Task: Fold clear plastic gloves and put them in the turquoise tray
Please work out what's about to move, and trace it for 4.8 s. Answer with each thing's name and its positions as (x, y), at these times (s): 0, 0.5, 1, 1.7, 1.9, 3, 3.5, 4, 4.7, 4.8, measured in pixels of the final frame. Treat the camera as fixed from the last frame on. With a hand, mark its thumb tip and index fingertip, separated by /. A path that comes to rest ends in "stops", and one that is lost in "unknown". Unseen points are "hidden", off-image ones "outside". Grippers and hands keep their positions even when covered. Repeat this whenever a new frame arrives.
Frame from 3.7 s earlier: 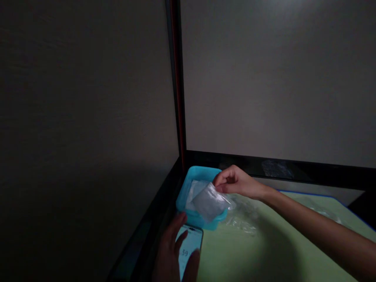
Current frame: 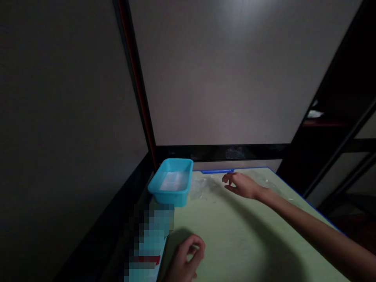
clear plastic glove: (204, 188) (204, 188) (214, 195) (228, 215) (224, 223) (239, 195) (228, 207) (226, 230) (221, 221) (222, 222)
left hand: (205, 246)/(205, 249) (223, 235)/(225, 238) (213, 226)/(216, 215) (219, 219)/(214, 217) (218, 217)/(213, 214) (212, 212)/(210, 209) (211, 210)/(203, 200) (216, 224)/(200, 197) (228, 245)/(238, 236) (236, 258)/(245, 241)
right hand: (225, 186)/(222, 183) (216, 214)/(212, 198) (222, 214)/(222, 217) (245, 195)/(232, 194) (236, 212)/(230, 193) (257, 192)/(258, 192) (227, 235)/(218, 232) (232, 226)/(231, 222) (257, 199)/(249, 197) (251, 199)/(242, 195)

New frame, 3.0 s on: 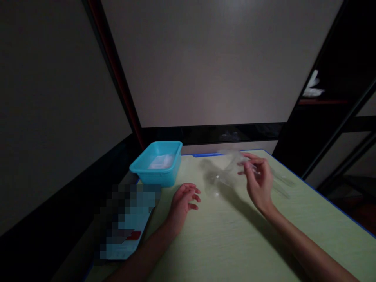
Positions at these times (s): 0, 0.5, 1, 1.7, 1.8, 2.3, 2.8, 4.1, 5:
clear plastic glove: (225, 172) (215, 185) (212, 208) (208, 200) (208, 201) (208, 199) (212, 201) (216, 200) (228, 228)
left hand: (196, 190)/(194, 188) (195, 188)/(189, 180) (201, 203)/(187, 179) (212, 222)/(222, 213) (220, 234)/(230, 218) (221, 236)/(221, 205) (218, 242)/(220, 210) (225, 200)/(215, 183) (223, 262)/(229, 219)
right hand: (243, 167)/(244, 167) (212, 212)/(202, 210) (218, 204)/(218, 201) (247, 178)/(239, 177) (241, 179)/(232, 176) (225, 190)/(219, 177) (231, 187)/(226, 174) (230, 187)/(226, 175) (225, 193)/(215, 179)

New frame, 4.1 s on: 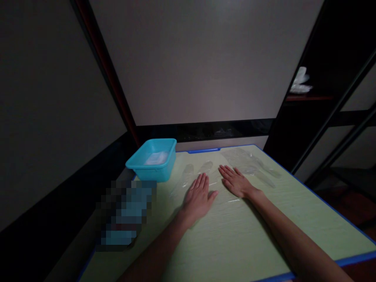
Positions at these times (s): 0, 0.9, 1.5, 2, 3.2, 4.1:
clear plastic glove: (209, 192) (218, 216) (218, 218) (220, 219) (221, 216) (218, 208)
left hand: (216, 191)/(207, 177) (211, 244)/(219, 208) (214, 220)/(213, 190) (212, 198)/(206, 181) (199, 231)/(207, 209) (196, 202)/(204, 189)
right hand: (222, 180)/(218, 169) (215, 185)/(207, 173) unknown

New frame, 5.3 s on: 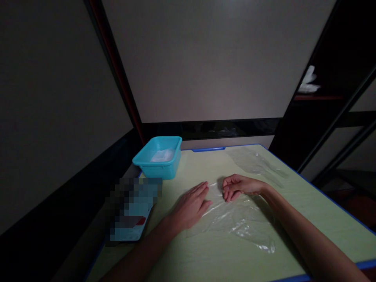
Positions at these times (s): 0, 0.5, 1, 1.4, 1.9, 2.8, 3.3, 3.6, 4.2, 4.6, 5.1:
clear plastic glove: (228, 213) (231, 216) (228, 212) (227, 206) (222, 200) (219, 197) (213, 193) (215, 190) (215, 190) (214, 193) (216, 199)
left hand: (210, 203)/(211, 189) (225, 206)/(220, 186) (196, 198)/(199, 182) (202, 208)/(206, 182) (201, 204)/(207, 183) (197, 193)/(200, 179) (222, 230)/(232, 216) (227, 241)/(235, 217) (226, 242)/(236, 219) (216, 219)/(225, 205) (220, 225)/(229, 216)
right hand: (225, 193)/(225, 193) (228, 197)/(227, 195) (232, 175)/(233, 179) (231, 171)/(231, 172) (230, 187)/(232, 185) (253, 210)/(252, 215) (230, 185)/(225, 186) (227, 184)/(226, 183) (226, 179)/(227, 179) (231, 175)/(225, 176) (226, 183)/(219, 179)

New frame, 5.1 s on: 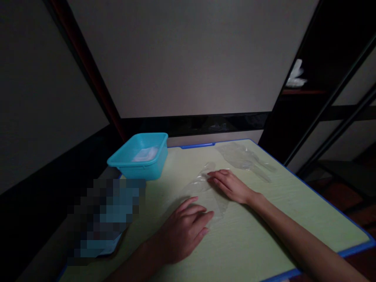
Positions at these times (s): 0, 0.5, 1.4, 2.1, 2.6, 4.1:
clear plastic glove: (201, 201) (206, 223) (207, 212) (207, 212) (207, 212) (204, 204)
left hand: (207, 228)/(217, 217) (197, 216)/(210, 208) (185, 193)/(190, 188) (185, 191)/(190, 185) (190, 184)/(200, 192) (182, 174)/(197, 184)
right hand: (215, 181)/(207, 177) (222, 184)/(209, 179) (225, 177)/(215, 173) (222, 174)/(213, 166) (213, 177)/(207, 178) (221, 263)/(213, 256)

